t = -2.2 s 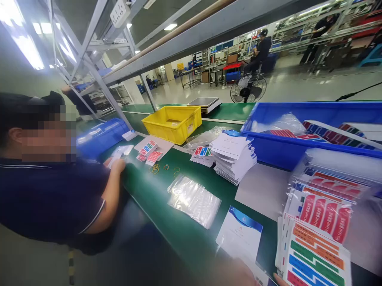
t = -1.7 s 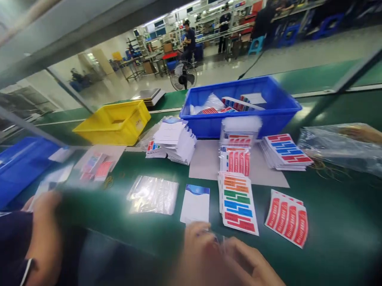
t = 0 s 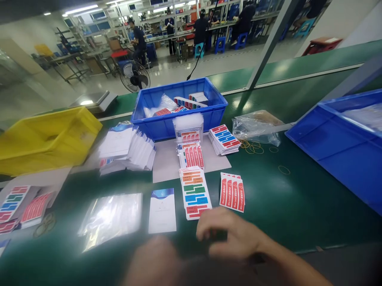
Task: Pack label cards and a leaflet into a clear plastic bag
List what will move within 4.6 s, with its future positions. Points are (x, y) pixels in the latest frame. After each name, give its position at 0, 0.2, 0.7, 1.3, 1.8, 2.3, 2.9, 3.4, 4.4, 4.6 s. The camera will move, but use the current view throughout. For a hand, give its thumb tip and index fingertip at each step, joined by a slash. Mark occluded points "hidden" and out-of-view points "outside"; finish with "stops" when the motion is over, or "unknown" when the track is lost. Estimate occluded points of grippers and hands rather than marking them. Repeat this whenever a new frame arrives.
clear bag filled with label cards: (177, 212) (175, 203) (168, 182) (196, 145) (194, 154) stops
white leaflet with blue header: (162, 211) (162, 211) (162, 211) (162, 211) (162, 211) (162, 207) (162, 203) (154, 220) (135, 257) (152, 222)
white leaflet with blue header: hidden hidden hidden hidden hidden hidden hidden hidden (123, 241) (116, 268)
left hand: (175, 260)/(175, 266) (140, 251)/(145, 251) (159, 175)/(162, 179) (187, 146)/(176, 129) (157, 188)/(151, 177) (140, 276)/(145, 267) (135, 261)/(148, 252) (141, 243)/(148, 232) (112, 246)/(134, 220) (96, 260)/(119, 227)
right hand: (205, 246)/(202, 242) (209, 157)/(208, 153) (196, 146)/(197, 150) (200, 155)/(205, 143) (197, 155)/(205, 140) (155, 232)/(152, 211) (166, 219)/(151, 215) (157, 247)/(139, 241) outside/(133, 285) (158, 254)/(141, 240)

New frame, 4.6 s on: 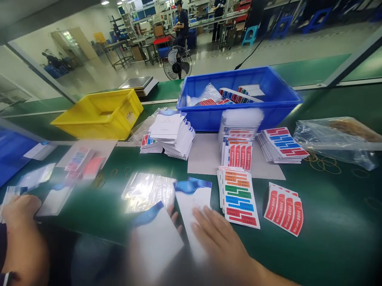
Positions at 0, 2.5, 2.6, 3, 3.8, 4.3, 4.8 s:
white leaflet with blue header: (195, 213) (196, 204) stops
white leaflet with blue header: (156, 241) (240, 271) hidden hidden hidden (246, 268) (218, 250)
multicolored label card: (239, 198) (222, 260) (222, 260) (225, 258) (230, 254) (240, 263) (215, 248)
red label card: (284, 211) (284, 211) (287, 212) (280, 211) outside (238, 262) (214, 249)
left hand: (141, 227)/(158, 205) (222, 275)/(240, 255) unknown
right hand: (199, 245)/(186, 227) (291, 204)/(289, 192) (300, 201)/(298, 193) (296, 203)/(295, 202) (280, 280)/outside (245, 266)/(235, 241) (234, 250)/(226, 250)

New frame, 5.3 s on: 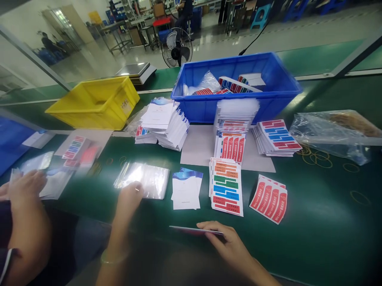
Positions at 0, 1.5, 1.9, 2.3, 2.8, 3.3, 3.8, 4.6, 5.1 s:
white leaflet with blue header: (196, 230) (191, 231) (192, 231) (207, 235) (216, 229) (216, 236) (215, 237) (208, 234) (201, 239)
multicolored label card: (196, 230) (191, 233) (191, 233) (207, 235) (213, 230) (214, 238) (213, 239) (206, 236) (199, 241)
red label card: (196, 231) (191, 240) (191, 236) (206, 236) (209, 235) (213, 244) (212, 244) (205, 241) (198, 246)
clear plastic bag: (142, 180) (185, 225) (182, 228) (109, 221) (167, 218) (166, 221) (172, 216) (166, 221) (189, 235)
left hand: (141, 188)/(142, 191) (179, 220)/(179, 229) (178, 226)/(176, 239) (119, 229)/(117, 235) (183, 222)/(183, 232) (190, 221)/(190, 229) (191, 223)/(194, 227) (190, 227)/(192, 231) (192, 235)/(197, 247)
right hand: (207, 231)/(200, 231) (194, 228)/(196, 241) (197, 226)/(198, 237) (216, 243)/(219, 222) (214, 239)/(208, 244) (221, 240)/(209, 241) (219, 240)/(209, 241) (210, 231)/(201, 237) (213, 258)/(200, 237)

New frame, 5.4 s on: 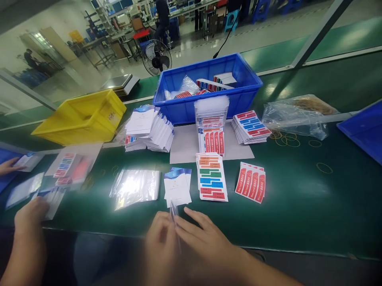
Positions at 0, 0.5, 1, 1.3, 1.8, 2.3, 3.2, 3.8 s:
white leaflet with blue header: (175, 222) (182, 219) (185, 218) (182, 226) (189, 227) (195, 230) (195, 182) (195, 153)
multicolored label card: (175, 222) (182, 219) (185, 218) (182, 226) (189, 227) (195, 230) (195, 182) (195, 153)
red label card: (175, 224) (182, 220) (185, 219) (182, 226) (189, 227) (195, 230) (195, 182) (195, 153)
clear plastic bag: (175, 222) (182, 219) (185, 218) (182, 226) (189, 227) (195, 230) (195, 182) (195, 153)
left hand: (173, 222)/(174, 235) (169, 228)/(169, 230) (172, 219)/(177, 221) (170, 223)/(175, 227) (182, 233)/(185, 230) (183, 234)/(187, 238) (171, 223)/(172, 223) (183, 149)/(183, 151)
right hand: (189, 280)/(178, 232) (199, 228)/(190, 224) (202, 225)/(193, 221) (198, 232)/(190, 231) (201, 229)/(198, 229) (210, 227)/(205, 234) (233, 156)/(231, 150) (218, 134)/(218, 135)

